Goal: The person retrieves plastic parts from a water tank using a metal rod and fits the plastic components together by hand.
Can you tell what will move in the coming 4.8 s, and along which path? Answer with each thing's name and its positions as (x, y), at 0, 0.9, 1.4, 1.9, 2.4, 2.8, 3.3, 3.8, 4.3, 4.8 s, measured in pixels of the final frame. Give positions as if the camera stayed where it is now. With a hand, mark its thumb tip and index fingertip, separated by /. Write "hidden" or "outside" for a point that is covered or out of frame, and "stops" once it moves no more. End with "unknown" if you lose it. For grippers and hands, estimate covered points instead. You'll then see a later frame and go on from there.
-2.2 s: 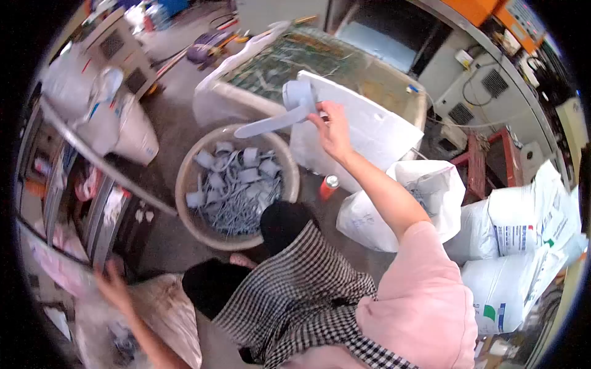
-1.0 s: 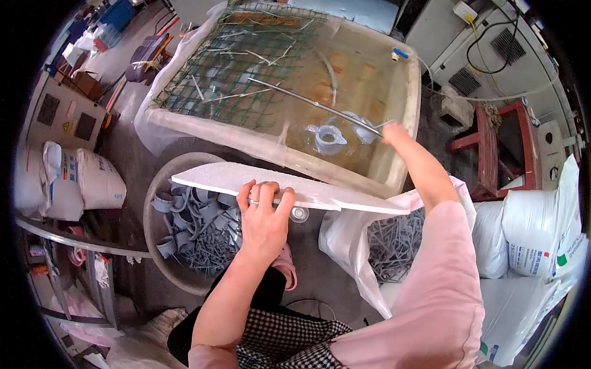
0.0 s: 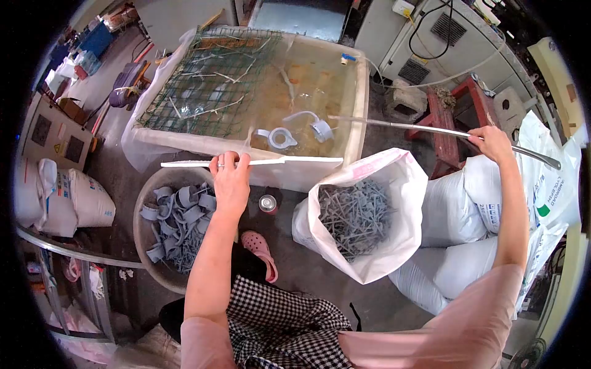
long metal rod: (448, 132) (358, 131) (378, 117) (384, 138) (330, 136) (381, 136) (352, 128) (302, 111) (334, 98) (314, 116)
gray plastic jug top with handle: (319, 128) (264, 112) (253, 99) (253, 99) (253, 99) (253, 99) (247, 96) hidden hidden hidden
right hand: (471, 137)/(471, 133) (364, 134)/(366, 132) (416, 120)/(415, 114) (417, 142)/(417, 138) (325, 138)/(330, 135) (400, 143)/(401, 143) (352, 129)/(354, 129) (295, 113)/(296, 112) (338, 100)/(341, 97) (313, 117)/(314, 115)

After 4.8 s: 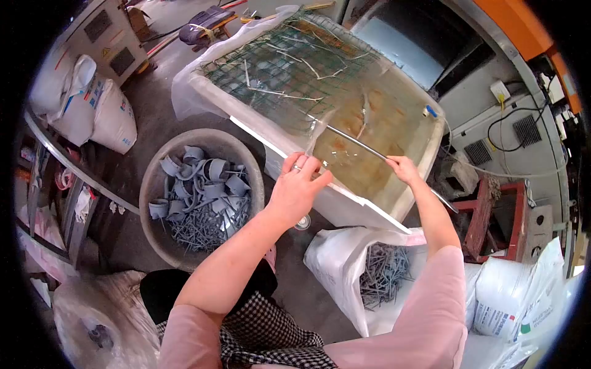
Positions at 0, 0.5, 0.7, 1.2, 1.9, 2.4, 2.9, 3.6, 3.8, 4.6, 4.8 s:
white foam board: (321, 180) (325, 178) (330, 178) (328, 163) stops
long metal rod: (388, 160) (413, 152) (446, 171) (407, 148) hidden hidden hidden hidden hidden hidden hidden
gray plastic jug top with handle: hidden hidden hidden hidden (171, 208) (147, 205) (145, 205) (157, 217) (162, 215) (163, 213) (154, 204)
left hand: (317, 184)/(324, 178) (319, 182)/(330, 172) (326, 180)/(345, 158) (207, 210)/(200, 187) (161, 210)/(160, 204) (125, 192)/(139, 186) (142, 225)/(142, 222) (145, 236)/(144, 236) (150, 235)/(148, 233) (156, 223)/(154, 232) (149, 217)/(154, 226)
right hand: (387, 160)/(388, 158) (415, 154)/(416, 152) (473, 184)/(474, 182) (450, 183)/(450, 180) (458, 130)/(464, 125) (150, 211)/(145, 185) (140, 200)/(149, 170) (163, 213)/(154, 196) (169, 205)/(164, 191) (216, 174)/(212, 170) (215, 163)/(209, 151)

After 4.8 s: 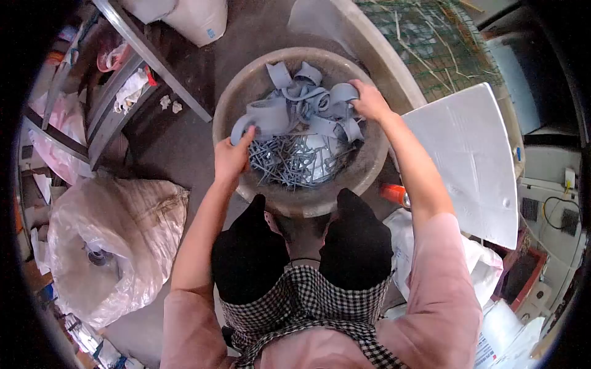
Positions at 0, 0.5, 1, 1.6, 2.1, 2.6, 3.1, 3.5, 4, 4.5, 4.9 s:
gray plastic jug top with handle: (266, 117) (267, 109) (269, 105) (244, 127) (236, 121) (214, 144) (209, 125) (213, 112) (223, 108) (143, 184) (104, 242)
gray plastic jug top with handle: (342, 99) (321, 120) (323, 137) (291, 131) (276, 112) (249, 115) (261, 111) (272, 107) (260, 109) (164, 162) (105, 211)
gray plastic jug top with handle: hidden hidden hidden (350, 135) (345, 124) (326, 119) (313, 127) (323, 138) (311, 141) (213, 155) (122, 178)
left hand: (254, 132)/(252, 145) (275, 134)/(280, 147) (282, 146)/(276, 157) (266, 132)/(265, 146) (240, 121)/(246, 132) (241, 132)/(244, 134) (260, 158)/(248, 142) (259, 162)/(249, 141) (269, 161)/(256, 139) (251, 152)/(242, 135) (128, 244)/(123, 238)
right hand: (353, 100)/(350, 83) (343, 105)/(332, 107) (322, 139)/(319, 117) (344, 99)/(352, 87) (343, 137)/(358, 122) (347, 146)/(341, 116) (347, 151)/(354, 126) (338, 136)/(325, 119) (330, 129)/(325, 111) (334, 125)/(335, 107) (336, 120)/(334, 115)

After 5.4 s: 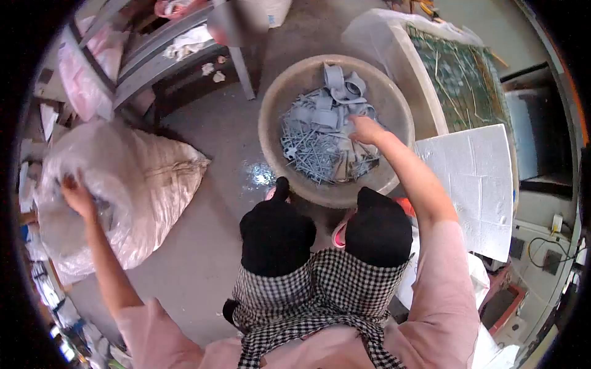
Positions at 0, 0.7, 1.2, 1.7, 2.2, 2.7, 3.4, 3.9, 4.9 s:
gray plastic jug top with handle: (353, 118) (353, 103) (383, 105) (371, 126) (350, 140) (311, 125) (290, 85) (344, 88) (277, 108)
gray plastic jug top with handle: hidden hidden hidden hidden hidden (339, 119) (351, 93) (380, 97) (300, 84)
left hand: (79, 172)/(71, 175) (342, 137)/(331, 117) (353, 130)/(347, 122) (349, 142)/(343, 138) (334, 150)/(331, 146) (291, 143)/(286, 145) (302, 107)/(304, 107) (360, 129)/(353, 122) (294, 104)/(300, 110)
right hand: (350, 137)/(350, 118) (368, 104)/(360, 102) (407, 115)/(393, 88) (374, 125)/(375, 111) (355, 137)/(365, 132) (341, 128)/(345, 118) (361, 95)/(355, 94) (397, 102)/(379, 100) (375, 77)/(366, 73)

